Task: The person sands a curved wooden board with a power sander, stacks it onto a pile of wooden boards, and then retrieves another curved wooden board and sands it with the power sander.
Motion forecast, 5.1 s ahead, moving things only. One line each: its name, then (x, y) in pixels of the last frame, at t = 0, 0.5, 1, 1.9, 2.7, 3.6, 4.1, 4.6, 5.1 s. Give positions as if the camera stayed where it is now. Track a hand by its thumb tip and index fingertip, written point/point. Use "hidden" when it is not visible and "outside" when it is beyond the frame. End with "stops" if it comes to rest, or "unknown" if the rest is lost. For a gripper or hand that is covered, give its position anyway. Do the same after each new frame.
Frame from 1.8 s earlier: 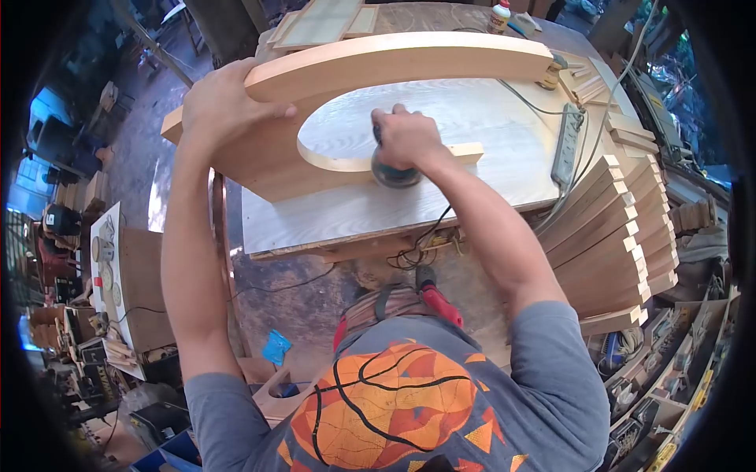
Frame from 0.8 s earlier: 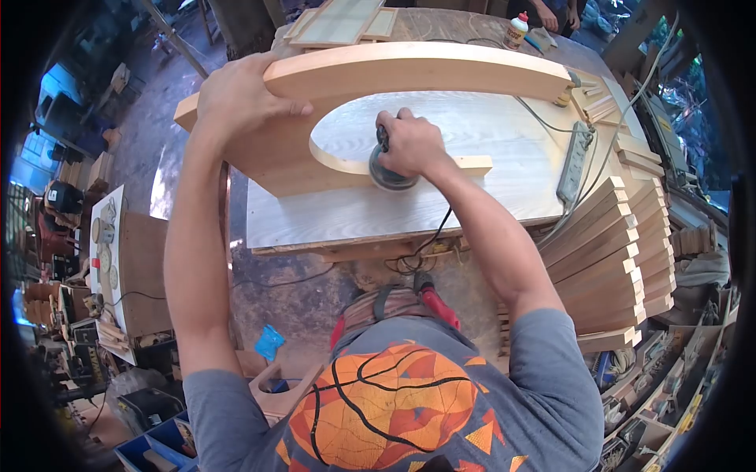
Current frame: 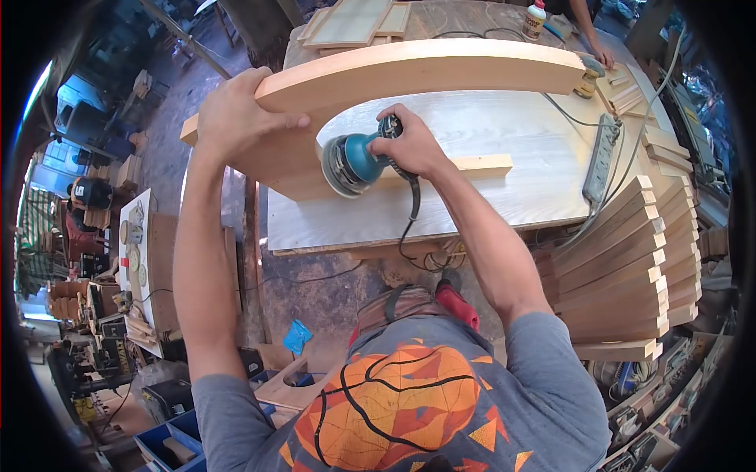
U-shaped wooden board: (293, 151) (294, 152) (298, 147) (301, 145) (299, 143) (288, 156) (286, 159) (337, 211) (351, 184)
teal power sander: (358, 160) (357, 157) (352, 150) (352, 148) (352, 155) (417, 172) (430, 167) (556, 148) (597, 170)
left hand: (302, 122)/(271, 86) (306, 123)/(270, 87) (308, 120)/(272, 95) (306, 119)/(272, 94) (303, 121)/(267, 95) (299, 127)/(266, 97) (297, 128)/(265, 94) (298, 221)/(268, 198) (380, 257)/(384, 222)
right hand: (372, 147)/(382, 122) (371, 147)/(380, 120) (375, 135)/(383, 121) (372, 146)/(383, 119) (371, 147)/(379, 122) (407, 161)/(397, 136) (425, 150)/(422, 124) (559, 153)/(559, 131) (606, 176)/(615, 149)

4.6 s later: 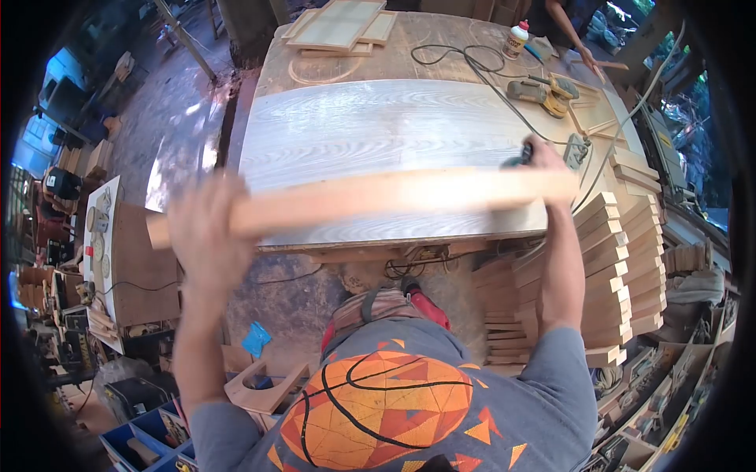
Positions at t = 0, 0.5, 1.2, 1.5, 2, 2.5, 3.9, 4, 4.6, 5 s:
U-shaped wooden board: (307, 205) (319, 184) (324, 167) (304, 143) (321, 202) (309, 197) (299, 199) (296, 201) (302, 197) (306, 196)
teal power sander: (522, 162) (561, 184) (530, 252) (530, 238) (490, 171) (493, 171) (423, 179) (432, 178) (416, 188) (478, 178)
left hand: (269, 213)/(242, 187) (344, 258)/(349, 223) (366, 127)/(357, 104) (351, 71)/(349, 34) (324, 171)/(308, 112) (324, 158)/(299, 112) (323, 154)/(304, 99) (321, 156)/(304, 100) (326, 157)/(314, 93) (326, 151)/(309, 100)
right hand: (525, 166)/(527, 146) (570, 190)/(580, 165) (539, 267)/(556, 241) (538, 254)/(548, 221) (498, 165)/(492, 137) (495, 153)/(499, 134) (419, 161)/(426, 134) (424, 156)/(433, 130) (415, 171)/(422, 144) (483, 156)/(491, 137)

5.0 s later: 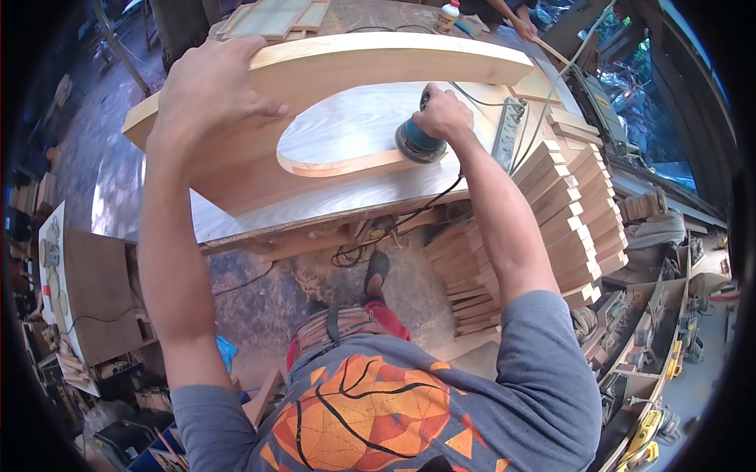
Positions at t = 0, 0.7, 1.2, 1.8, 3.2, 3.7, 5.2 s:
teal power sander: (421, 137) (419, 141) (356, 154) (367, 159) (355, 163) (362, 160) (331, 160)
right hand: (423, 114)/(429, 97) (417, 119)/(426, 101) (351, 135)/(358, 111) (364, 140)/(367, 115) (349, 145)/(347, 122) (353, 146)/(352, 122) (333, 146)/(333, 118)

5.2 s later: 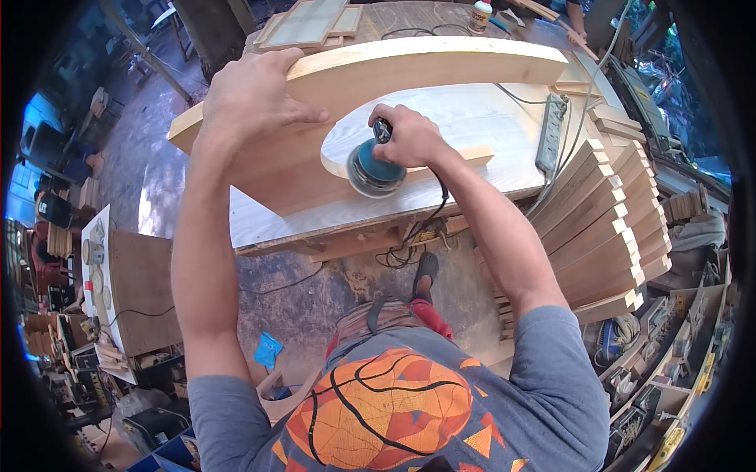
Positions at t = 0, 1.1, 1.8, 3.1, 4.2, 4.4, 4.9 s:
teal power sander: (377, 165) (367, 160) (409, 158) (471, 150) (379, 167) (364, 156) (360, 161)
right hand: (378, 152)/(377, 124) (375, 152)/(371, 123) (404, 144)/(398, 123) (472, 132)/(472, 114) (380, 156)/(374, 131) (374, 146)/(370, 120) (372, 146)/(371, 121)

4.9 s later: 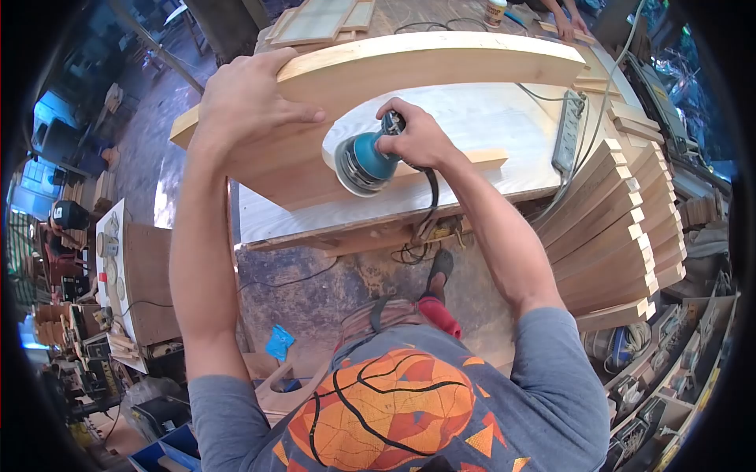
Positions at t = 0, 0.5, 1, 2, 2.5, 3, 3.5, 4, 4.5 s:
U-shaped wooden board: (295, 152) (294, 157) (294, 157) (298, 154) (307, 158) (296, 145) (278, 154) (244, 181) (246, 190)
teal power sander: (369, 159) (387, 167) (438, 154) (482, 151) (548, 148) (664, 134) (534, 19) (309, 28) (162, 102)
left hand: (312, 111)/(294, 68) (318, 120)/(297, 65) (317, 119)/(295, 66) (315, 116)/(291, 69) (303, 130)/(275, 76) (223, 128)/(209, 108) (230, 120)/(216, 98) (214, 127)/(198, 98) (220, 130)/(208, 102)
right hand: (381, 144)/(380, 119) (385, 151)/(379, 121) (435, 134)/(429, 114) (484, 130)/(486, 112) (557, 147)/(560, 123) (688, 142)/(696, 100) outside outside (135, 88)/(135, 54)

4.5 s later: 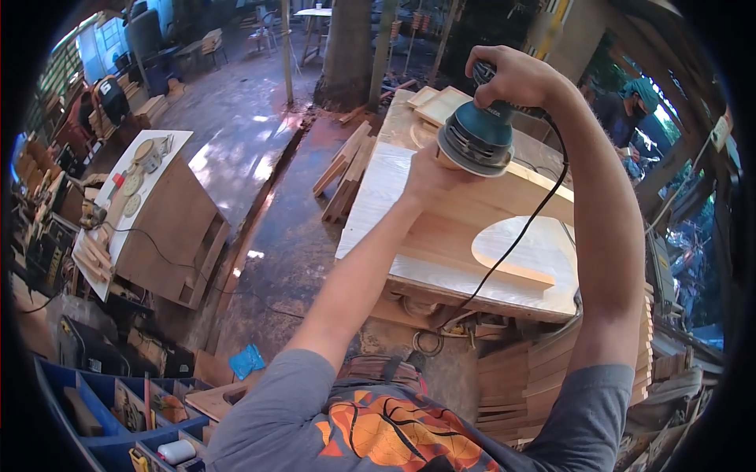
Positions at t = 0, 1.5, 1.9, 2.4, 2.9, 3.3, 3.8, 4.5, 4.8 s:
U-shaped wooden board: (458, 224) (479, 211) (484, 213) (484, 213) (482, 213) (476, 210) (474, 207) (484, 205) (485, 204)
teal power sander: (478, 130) (570, 171) (601, 193) (634, 221) (610, 199) (551, 162) (484, 124) (626, 205) (632, 210)
left hand: (483, 178)/(464, 148) (481, 174)/(467, 146) (478, 171)/(463, 143) (474, 170)/(461, 146) (478, 169)/(464, 143) (486, 169)/(469, 142) (482, 171)/(465, 136) (469, 169)/(454, 146) (469, 170)/(454, 146)
right hand: (482, 104)/(476, 75) (576, 153)/(577, 126) (608, 174)/(607, 151) (641, 205)/(646, 188) (616, 180)/(619, 160) (554, 140)/(555, 112) (478, 99)/(473, 70) (630, 188)/(634, 170) (638, 194)/(642, 181)

